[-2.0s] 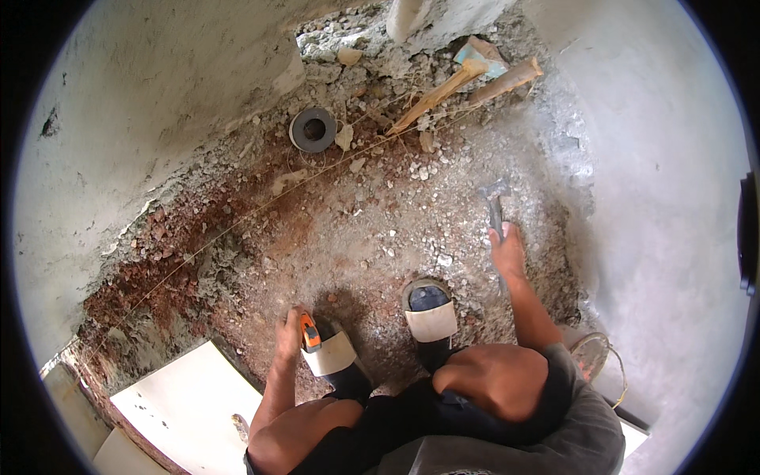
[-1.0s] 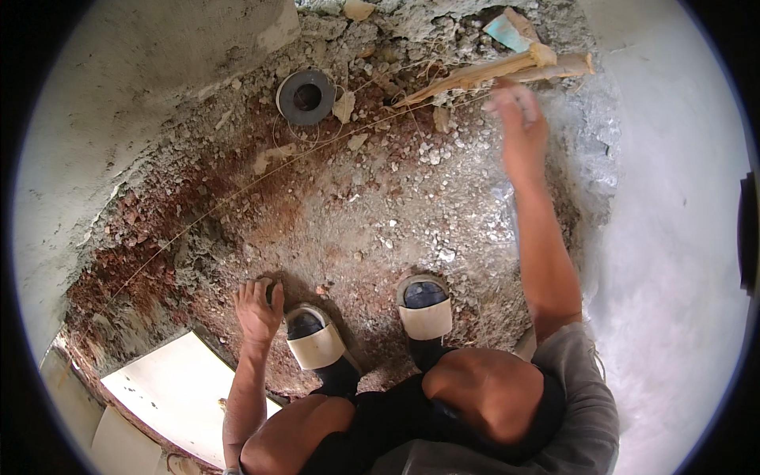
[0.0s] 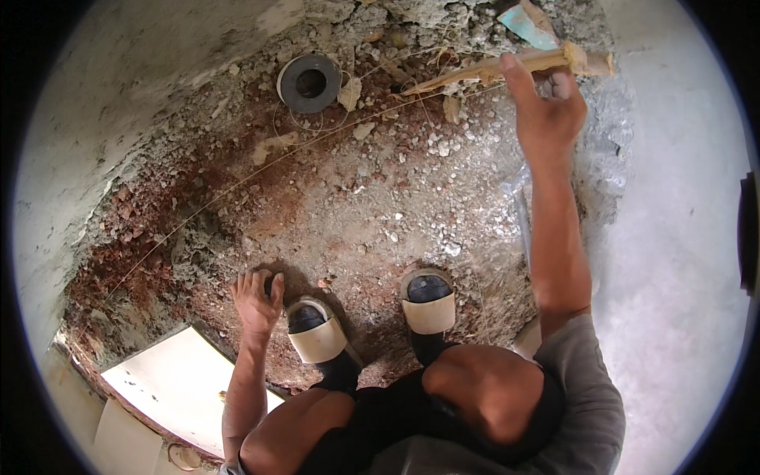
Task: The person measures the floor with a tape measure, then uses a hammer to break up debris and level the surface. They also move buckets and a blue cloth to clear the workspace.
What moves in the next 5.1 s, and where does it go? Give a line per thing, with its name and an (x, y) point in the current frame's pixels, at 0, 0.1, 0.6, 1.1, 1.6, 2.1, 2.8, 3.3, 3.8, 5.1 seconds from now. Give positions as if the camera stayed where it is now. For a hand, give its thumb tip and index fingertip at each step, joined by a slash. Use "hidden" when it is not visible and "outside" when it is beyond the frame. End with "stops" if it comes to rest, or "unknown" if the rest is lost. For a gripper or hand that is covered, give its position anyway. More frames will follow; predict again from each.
orange and black tape measure: (268, 285) (268, 282) (267, 282) (267, 282) (267, 282) (267, 282) (267, 283) (273, 280) (250, 297) (276, 446)
left hand: (279, 275)/(268, 275) (277, 274)/(268, 273) (278, 273)/(268, 273) (276, 272)/(268, 272) (275, 271)/(267, 272) (276, 272)/(267, 273) (276, 272)/(268, 272) (283, 283)/(273, 275) (237, 285)/(238, 282) (245, 444)/(249, 436)
right hand: (504, 61)/(516, 69) (505, 57)/(518, 67) (509, 60)/(523, 57) (478, 108)/(467, 106) (441, 102)/(430, 119) (434, 105)/(433, 113) (432, 103)/(430, 115) (524, 202)/(541, 195) (530, 194)/(548, 190) (593, 284)/(593, 277)

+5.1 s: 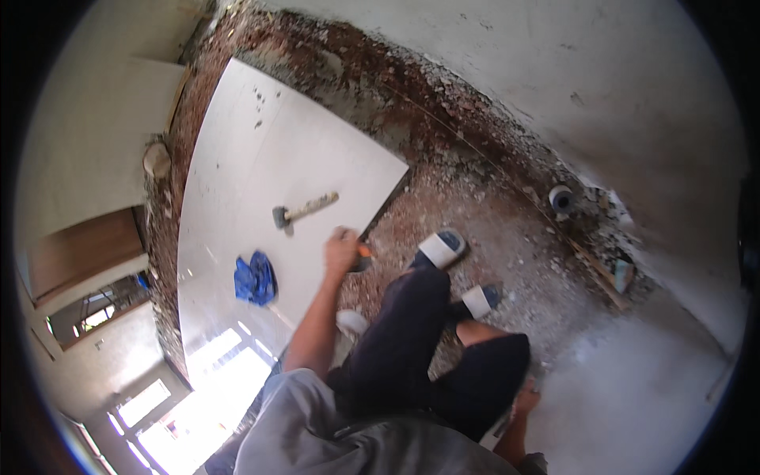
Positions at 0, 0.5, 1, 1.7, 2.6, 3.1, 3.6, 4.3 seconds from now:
orange and black tape measure: (361, 255) (321, 461) (378, 463) (515, 451) outside outside outside outside
metal hatchet hammer with grey handle: hidden (563, 423) (546, 374) (426, 157) (367, 396) (352, 464) outside outside
left hand: (352, 232)/(350, 232) (306, 450)/(309, 450) (362, 457)/(371, 458) (495, 452)/(510, 446) outside/(495, 474) outside outside/(363, 471) outside
right hand: (532, 379)/(530, 382) (552, 437)/(558, 443) (543, 410)/(563, 410) (464, 176)/(491, 146) (402, 409)/(413, 398) outside/(364, 461) outside outside

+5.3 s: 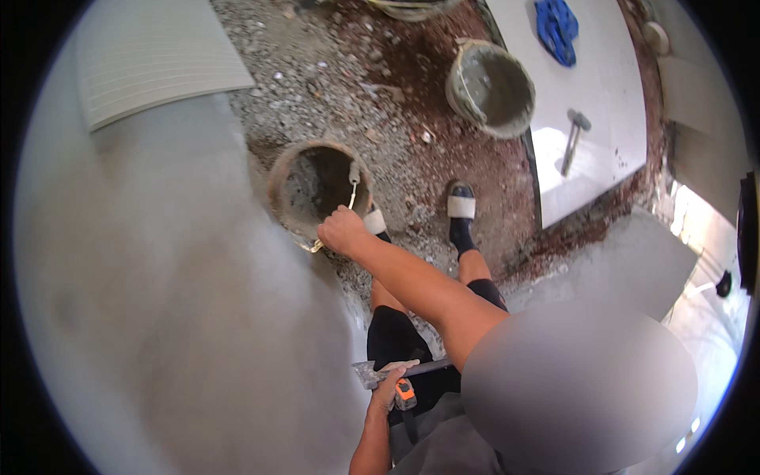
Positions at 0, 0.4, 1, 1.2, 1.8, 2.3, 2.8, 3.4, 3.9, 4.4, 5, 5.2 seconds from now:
orange and black tape measure: (405, 393) (383, 388) (417, 378) (423, 377) (415, 376) (406, 376) (425, 374) (463, 370) (459, 381) (439, 373) (524, 337) (535, 316)
metal hatchet hammer with grey handle: (398, 373) (391, 366) (427, 355) (432, 354) (421, 353) (400, 352) (418, 349) (458, 349) (457, 361) (434, 354) (508, 317) (517, 298)
pinkish mortar-stained bucket: (319, 190) (367, 215) (534, 263) (537, 261) (547, 255) (533, 246) stops
pale bucket of watery cement: (490, 90) (490, 90) (490, 90) (490, 90) (490, 90) (490, 90) (490, 91) (470, 120) (354, 252) (352, 264) stops
mortar bucket with wooden-handled trowel: (413, 7) (413, 7) (413, 7) (413, 7) (413, 7) (413, 7) (413, 7) (413, 7) (413, 7) (413, 7) outside outside
left hand: (402, 368)/(411, 365) (384, 363)/(392, 362) (424, 350)/(422, 350) (427, 349)/(427, 349) (419, 348)/(422, 347) (402, 349)/(408, 346) (417, 347)/(424, 345) (448, 352)/(456, 346) (446, 364)/(450, 359) (427, 356)/(430, 350) (502, 319)/(510, 311) (514, 296)/(520, 287)
right hand: (332, 245)/(333, 238) (369, 281)/(378, 276) (525, 295)/(518, 300) (537, 282)/(527, 288) (539, 244)/(536, 244) (462, 98)/(484, 95) (450, 76)/(466, 82) (493, 132)/(493, 154) (361, 285)/(371, 281) (450, 173)/(454, 171) outside outside

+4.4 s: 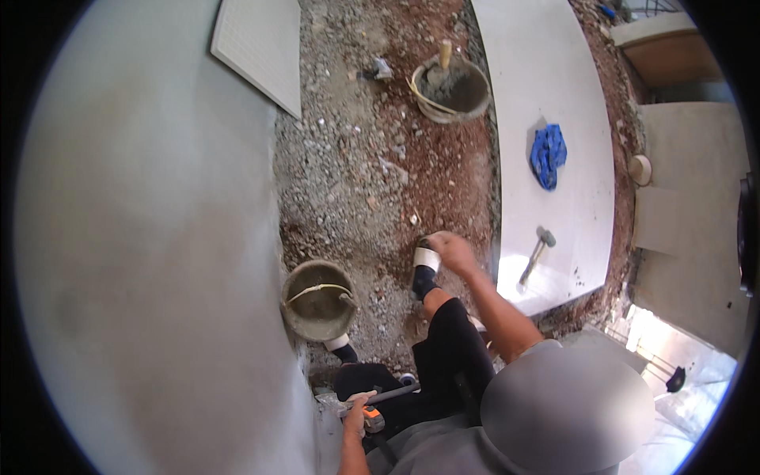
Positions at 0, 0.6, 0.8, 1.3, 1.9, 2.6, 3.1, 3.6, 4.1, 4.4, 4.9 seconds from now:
orange and black tape measure: (373, 419) (464, 389) (477, 372) (496, 361) (479, 367) (463, 399) (637, 264) (539, 289) (520, 301) (510, 307) (467, 197)
metal hatchet hammer with grey handle: (372, 400) (452, 372) (462, 356) (479, 348) (474, 344) (454, 371) (608, 231) (577, 174) (578, 185) (550, 163) (443, 194)
mortar bucket with wooden-handled trowel: (451, 88) (444, 86) (441, 89) (367, 160) (309, 218) stops
left hand: (364, 400)/(368, 396) (446, 371)/(454, 368) (460, 353)/(466, 348) (478, 346)/(484, 341) (461, 352)/(466, 345) (438, 388)/(436, 369) (632, 220)/(632, 212) (536, 247)/(521, 243) (442, 393)/(448, 395) (499, 275)/(480, 271) (442, 189)/(445, 192)
right hand: (430, 239)/(433, 241) (426, 85)/(437, 92) (455, 74)/(466, 88) (376, 122)/(386, 134) (388, 222)/(382, 206) (555, 275)/(542, 236) (618, 237)/(602, 218) (601, 200)/(592, 197) (592, 211)/(589, 211) (579, 183)/(575, 174) (418, 107)/(410, 91)

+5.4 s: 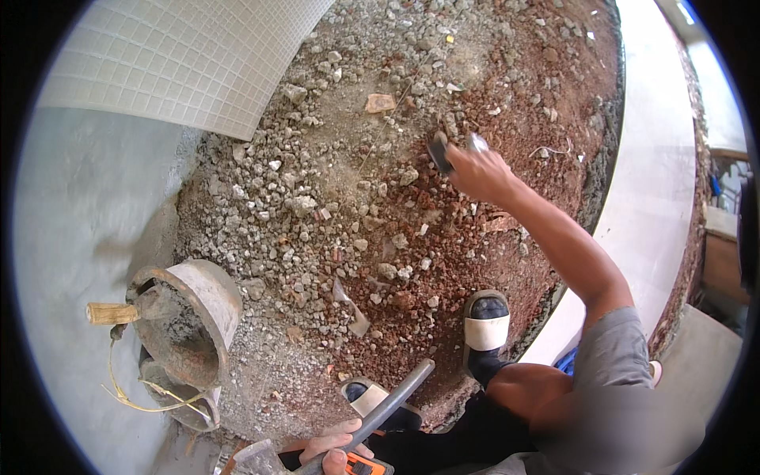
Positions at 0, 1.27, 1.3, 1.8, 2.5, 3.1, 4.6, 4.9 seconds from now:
orange and black tape measure: (366, 465) (366, 467) (366, 467) (378, 474) outside outside outside outside
metal hatchet hammer with grey handle: (350, 435) (360, 436) (360, 435) (349, 405) (402, 294) (594, 352) (189, 412) (193, 412)
black and clear plastic litter: (457, 150) (503, 230) stops
left hand: (336, 451)/(342, 433) (339, 448)/(343, 443) (339, 448)/(343, 443) (336, 449)/(340, 438) outside/(400, 457) outside outside outside
right hand: (459, 168)/(459, 165) (375, 228)/(370, 203) (371, 264)/(363, 241) (385, 436)/(371, 420) (415, 350)/(423, 336) (586, 452)/(617, 441) outside outside/(158, 471)

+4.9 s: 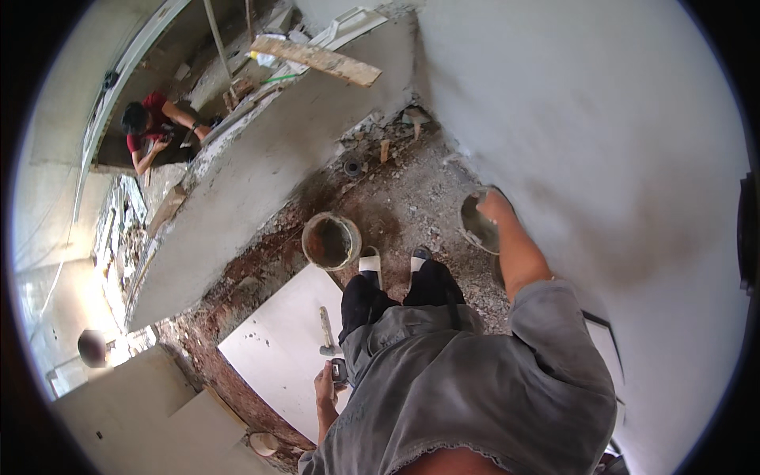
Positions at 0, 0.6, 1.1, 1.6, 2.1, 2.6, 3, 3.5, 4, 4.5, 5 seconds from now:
orange and black tape measure: (338, 372) (312, 288) (295, 210) (322, 206) (350, 202) (412, 172) (401, 204) (384, 223) (396, 228) (389, 227) (389, 223)
metal hatchet hammer with grey handle: (470, 208) (452, 184) stops
left hand: (326, 361)/(336, 368) (284, 275)/(277, 278) (308, 204)/(300, 198) (324, 265)/(314, 250) (369, 209)/(357, 196) (429, 186)/(423, 167) (409, 215)/(403, 197) (389, 235)/(385, 217) (404, 240)/(397, 221) (396, 240)/(389, 220) (396, 236)/(389, 217)
right hand: (480, 205)/(486, 200) (441, 364)/(441, 368) (367, 382)/(359, 382) (398, 388)/(395, 387) (378, 382)/(369, 380) (330, 350)/(323, 342) (326, 367)/(321, 360) (330, 377)/(325, 370) stops

